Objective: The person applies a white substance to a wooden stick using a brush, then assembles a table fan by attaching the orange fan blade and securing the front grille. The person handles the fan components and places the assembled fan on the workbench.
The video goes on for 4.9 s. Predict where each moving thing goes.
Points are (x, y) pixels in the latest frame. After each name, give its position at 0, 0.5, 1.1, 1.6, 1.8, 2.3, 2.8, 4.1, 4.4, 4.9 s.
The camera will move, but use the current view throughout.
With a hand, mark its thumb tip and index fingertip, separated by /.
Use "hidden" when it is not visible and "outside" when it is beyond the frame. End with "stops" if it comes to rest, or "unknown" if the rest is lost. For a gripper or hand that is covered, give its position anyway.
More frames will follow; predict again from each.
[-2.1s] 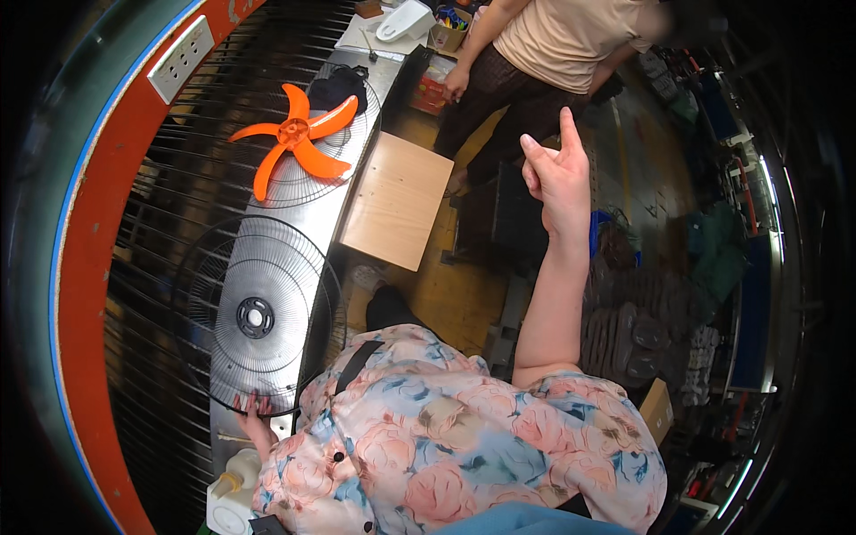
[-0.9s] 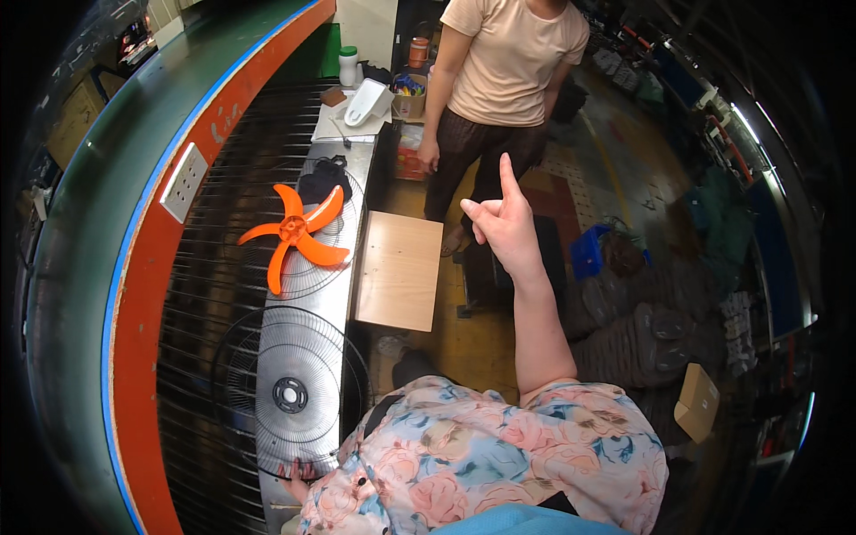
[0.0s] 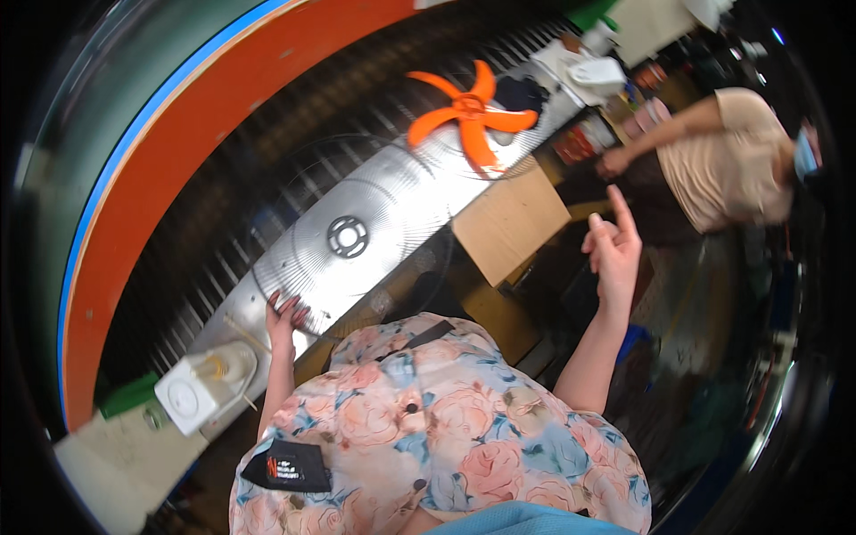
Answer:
black wire fan grille with rim: (348, 237) (353, 237) (355, 241) (355, 240) (358, 243) (365, 245) (370, 249) (367, 243) stops
left hand: (288, 305)/(277, 291) (293, 305)/(282, 289) (272, 188)/(269, 201) (279, 178)/(278, 188) (289, 192)/(289, 196) (296, 194)/(296, 197) (299, 197)/(299, 199) (269, 278)/(278, 281) (271, 292)/(285, 288) (280, 301)/(283, 295)
right hand: (592, 217)/(610, 190) (348, 142)/(345, 119) (341, 147)/(344, 142) (341, 134)/(345, 145) (343, 133)/(346, 145) (361, 134)/(360, 143) (370, 139)/(368, 142) (478, 225)/(474, 228) (477, 223)/(467, 227) (472, 213)/(467, 208)

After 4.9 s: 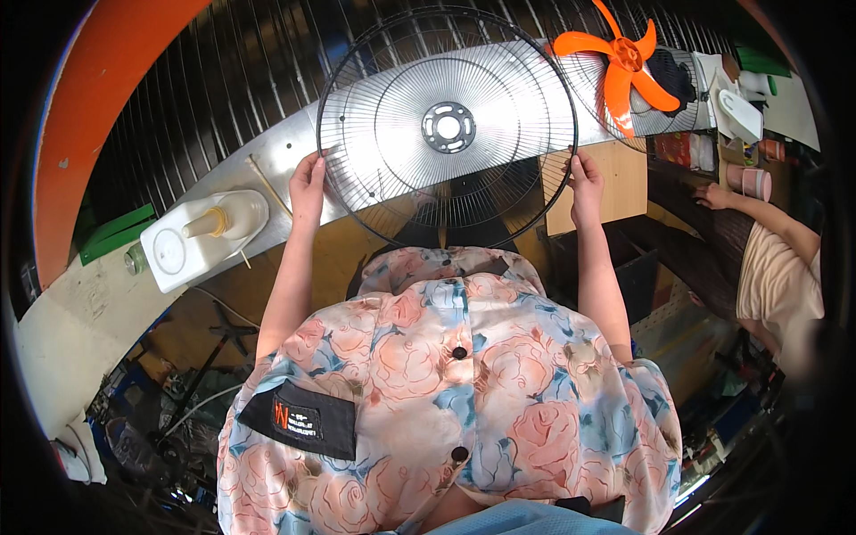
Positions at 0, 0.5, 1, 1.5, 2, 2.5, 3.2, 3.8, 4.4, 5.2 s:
black wire fan grille with rim: (448, 127) (447, 125) (445, 128) (444, 129) (446, 130) (448, 125) (443, 109) stops
left hand: (318, 159)/(325, 152) (325, 157)/(324, 146) (326, 169)/(317, 148) (336, 190)/(316, 155) (350, 205)/(329, 178) (357, 203)/(352, 188) (370, 215)/(360, 192) (368, 216)/(350, 191) (379, 221)/(360, 200) (371, 214)/(356, 208)
right hand: (573, 157)/(568, 149) (566, 162)/(568, 150) (563, 173)/(569, 152) (565, 177)/(574, 153) (554, 205)/(561, 179) (530, 227)/(541, 201) (528, 210)/(538, 188) (528, 208)/(538, 188) (537, 207)/(546, 181) (542, 199)/(548, 176)

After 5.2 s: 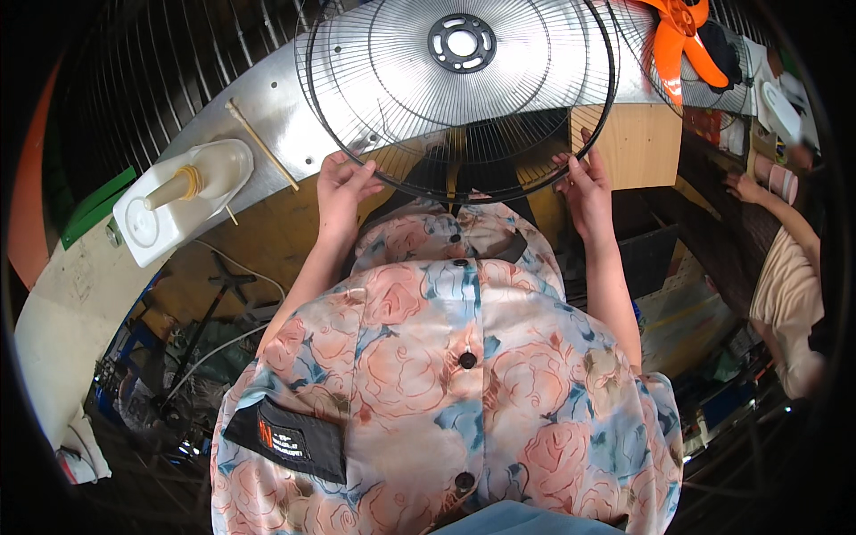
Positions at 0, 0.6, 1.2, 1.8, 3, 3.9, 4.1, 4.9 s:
black wire fan grille with rim: (461, 43) (460, 40) (453, 30) (452, 33) (450, 72) (427, 96) stops
left hand: (369, 162)/(352, 155) (362, 156)/(344, 147) (345, 144)/(327, 131) (328, 124)/(309, 111) (298, 88)/(298, 90) outside outside outside
right hand: (572, 158)/(580, 132) (575, 149)/(584, 128) (605, 105)/(613, 87) outside outside outside (538, 0)/outside (575, 90)/(585, 96)

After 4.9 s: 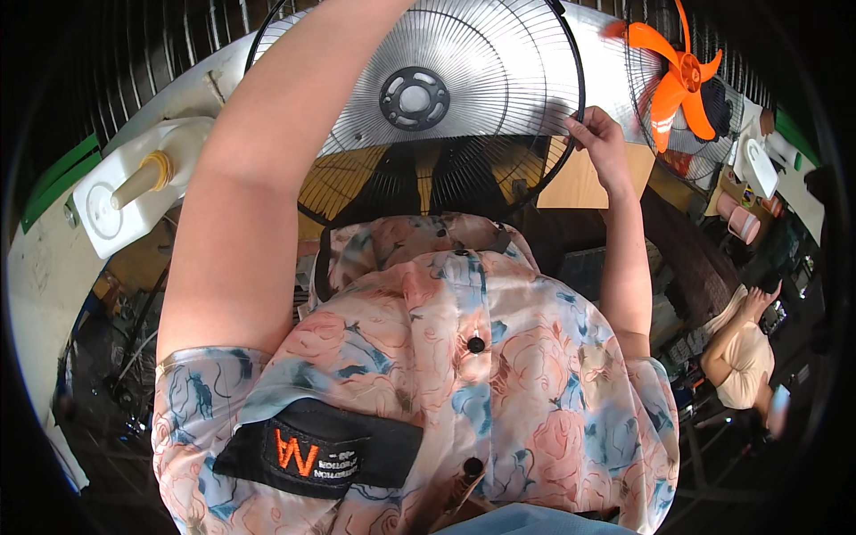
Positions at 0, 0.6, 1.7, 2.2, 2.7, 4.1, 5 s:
black wire fan grille with rim: (415, 99) (411, 96) (414, 61) (413, 61) (413, 31) (394, 38) (401, 44)
left hand: outside outside (514, 79)/(528, 35) (513, 81)/(522, 35) (478, 107)/(470, 39) (480, 31)/outside (477, 31)/outside
right hand: (566, 119)/(574, 126) (560, 118)/(569, 123) (532, 168)/(523, 177) (511, 177)/(507, 184) (549, 63)/(548, 64) (496, 151)/(495, 167) (485, 175)/(485, 185)

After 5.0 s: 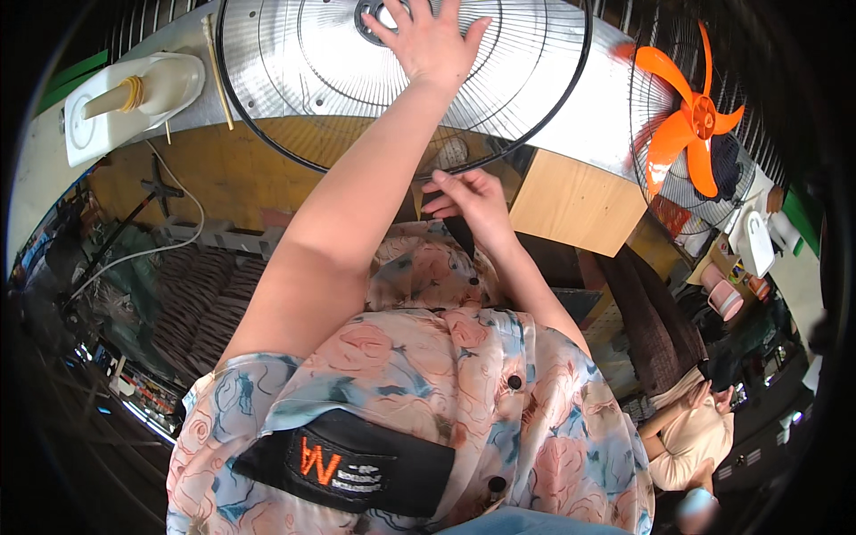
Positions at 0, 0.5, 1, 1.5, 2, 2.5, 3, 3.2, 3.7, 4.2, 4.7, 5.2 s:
black wire fan grille with rim: (391, 16) (394, 30) (395, 14) (397, 15) (400, 16) (406, 19) (402, 20) (402, 16) (428, 13) (467, 7) (473, 4) outside
left hand: (478, 21)/outside (462, 33)/outside (466, 33)/outside (468, 32)/outside (467, 35)/outside (471, 18)/outside (447, 30)/outside (456, 21)/outside (464, 34)/outside (493, 12)/outside (491, 14)/outside outside
right hand: (446, 170)/(446, 184) (464, 168)/(470, 168) (489, 164)/(494, 176) (506, 164)/(510, 164) (525, 145)/(519, 169) (505, 153)/(494, 164) (411, 185)/(404, 189) (427, 177)/(419, 178) (444, 163)/(431, 183) (536, 173)/(510, 177) (451, 162)/(433, 173) (413, 143)/(393, 152)

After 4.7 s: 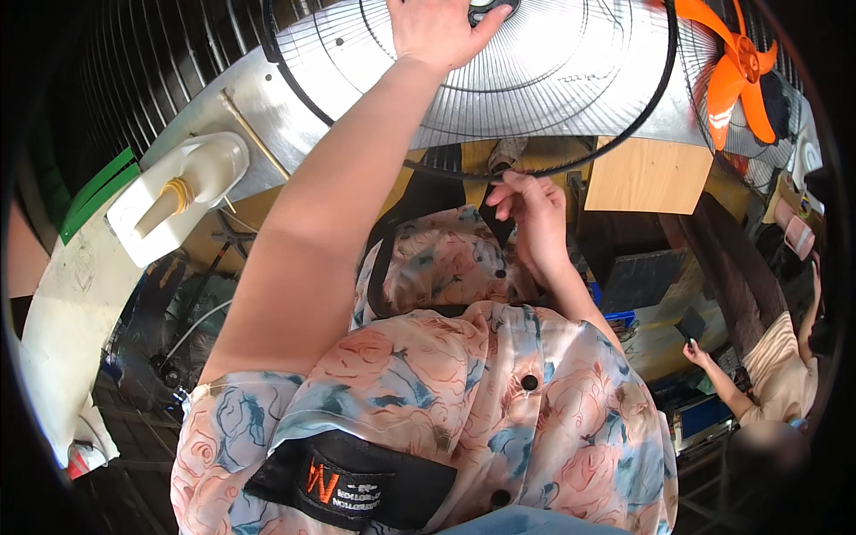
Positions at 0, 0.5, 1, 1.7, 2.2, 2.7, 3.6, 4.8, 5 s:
black wire fan grille with rim: (480, 8) outside (498, 4) (498, 4) (498, 4) (498, 4) (498, 4) hidden hidden
left hand: (501, 8)/outside outside (373, 56)/(457, 68) (555, 181)/(551, 196) (537, 178)/(534, 176) (683, 149)/(675, 148) (750, 206)/(745, 199) (797, 310)/(804, 297) (804, 301)/(809, 279)
right hand: (514, 173)/(499, 187) (472, 165)/(455, 174) (623, 224)/(581, 185) (576, 322)/(567, 298) (515, 262)/(511, 256) (604, 260)/(622, 264) unknown

